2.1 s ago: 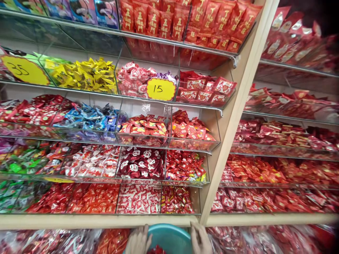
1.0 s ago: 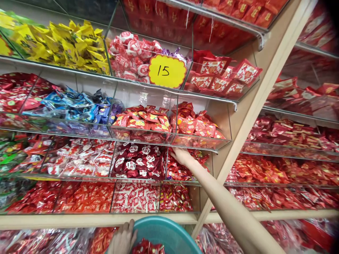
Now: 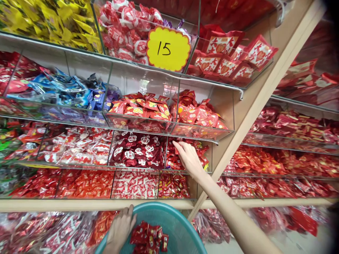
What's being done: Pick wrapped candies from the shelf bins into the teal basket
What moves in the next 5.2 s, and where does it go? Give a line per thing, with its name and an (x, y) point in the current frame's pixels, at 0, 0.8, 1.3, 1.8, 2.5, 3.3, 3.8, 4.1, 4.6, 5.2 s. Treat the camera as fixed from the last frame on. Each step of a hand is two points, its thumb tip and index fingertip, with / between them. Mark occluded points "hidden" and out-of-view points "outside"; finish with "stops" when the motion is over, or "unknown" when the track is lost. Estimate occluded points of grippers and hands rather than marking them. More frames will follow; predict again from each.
teal plastic basket: (154, 233) (152, 253) outside (152, 253) outside (155, 242) (156, 234) stops
handful of red wrapped candies: hidden (166, 213) (160, 216) (153, 220) (162, 228) hidden hidden hidden hidden hidden
right hand: (180, 153)/(172, 142) (164, 208)/(164, 211) (156, 220)/(156, 217) (152, 220)/(150, 217) (163, 226)/(161, 227) (176, 177)/(175, 179) (183, 154)/(184, 143) (188, 150)/(184, 146) (186, 150)/(185, 145) (184, 146)/(180, 138)

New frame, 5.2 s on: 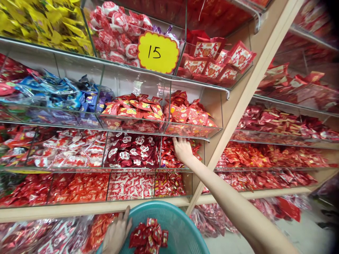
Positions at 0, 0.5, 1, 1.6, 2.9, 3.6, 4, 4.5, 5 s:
teal plastic basket: (155, 234) (155, 233) (155, 233) (155, 232) (154, 249) outside outside outside (155, 253)
handful of red wrapped candies: hidden hidden hidden hidden (164, 205) (167, 226) (164, 230) (165, 233) (167, 230)
right hand: (178, 145)/(174, 137) (176, 149)/(171, 140) (174, 148)/(171, 139) (173, 148)/(171, 142) (164, 200)/(165, 197) (167, 229)/(166, 225) (163, 231)/(161, 228) (164, 236)/(164, 233) (167, 230)/(165, 229)

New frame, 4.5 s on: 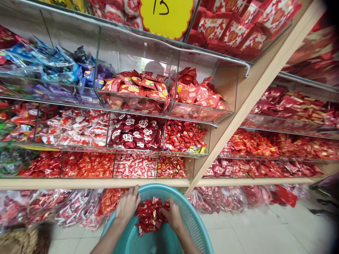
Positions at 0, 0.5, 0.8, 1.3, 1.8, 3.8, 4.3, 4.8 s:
teal plastic basket: (156, 226) (157, 222) (156, 222) (157, 225) (157, 227) (157, 217) stops
right hand: (164, 209)/(165, 207) (167, 205)/(165, 204) (164, 204)/(165, 204) (167, 203)/(167, 203) (167, 199)/(165, 198) (178, 148)/(178, 150) (177, 143)/(176, 139) (174, 149)/(173, 144)

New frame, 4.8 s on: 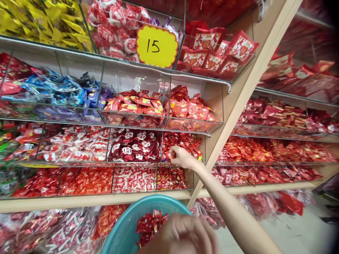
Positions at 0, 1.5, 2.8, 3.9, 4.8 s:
teal plastic basket: (151, 227) (157, 228) (157, 229) (160, 241) (159, 241)
handful of red wrapped candies: hidden (177, 142) (171, 153) (170, 183) (161, 212)
left hand: (193, 233)/(197, 246) (133, 213)/(138, 203) (133, 214)/(138, 203) stops
right hand: (173, 160)/(171, 155) (174, 143)/(175, 144) (171, 156)/(166, 153) (163, 189)/(164, 186) (163, 216)/(161, 209)

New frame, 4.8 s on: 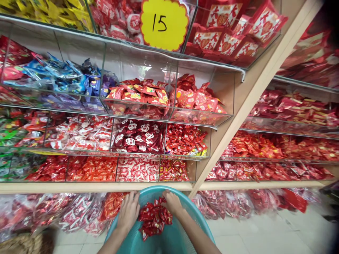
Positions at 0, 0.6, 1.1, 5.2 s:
teal plastic basket: (160, 226) (161, 227) (161, 226) (163, 216)
left hand: (136, 202)/(140, 193) (136, 203)/(140, 194) (136, 203)/(140, 194) (120, 224)/(121, 212)
right hand: (164, 204)/(163, 198) (162, 206)/(160, 203) (160, 205)/(156, 197) (188, 145)/(186, 140)

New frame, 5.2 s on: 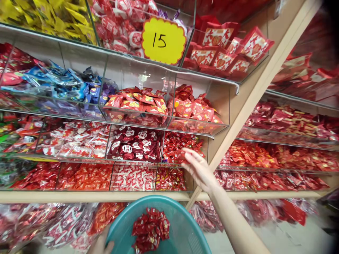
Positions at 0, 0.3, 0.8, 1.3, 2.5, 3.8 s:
teal plastic basket: (158, 230) (157, 238) (157, 236) (157, 237) hidden (158, 241)
handful of red wrapped candies: (184, 157) (157, 210) (146, 215) (150, 213) (153, 215) hidden
right hand: (185, 155)/(183, 149) (152, 211)/(153, 204) (143, 220)/(141, 211) (147, 215)/(145, 206) (155, 214)/(148, 210) (160, 224)/(158, 221)

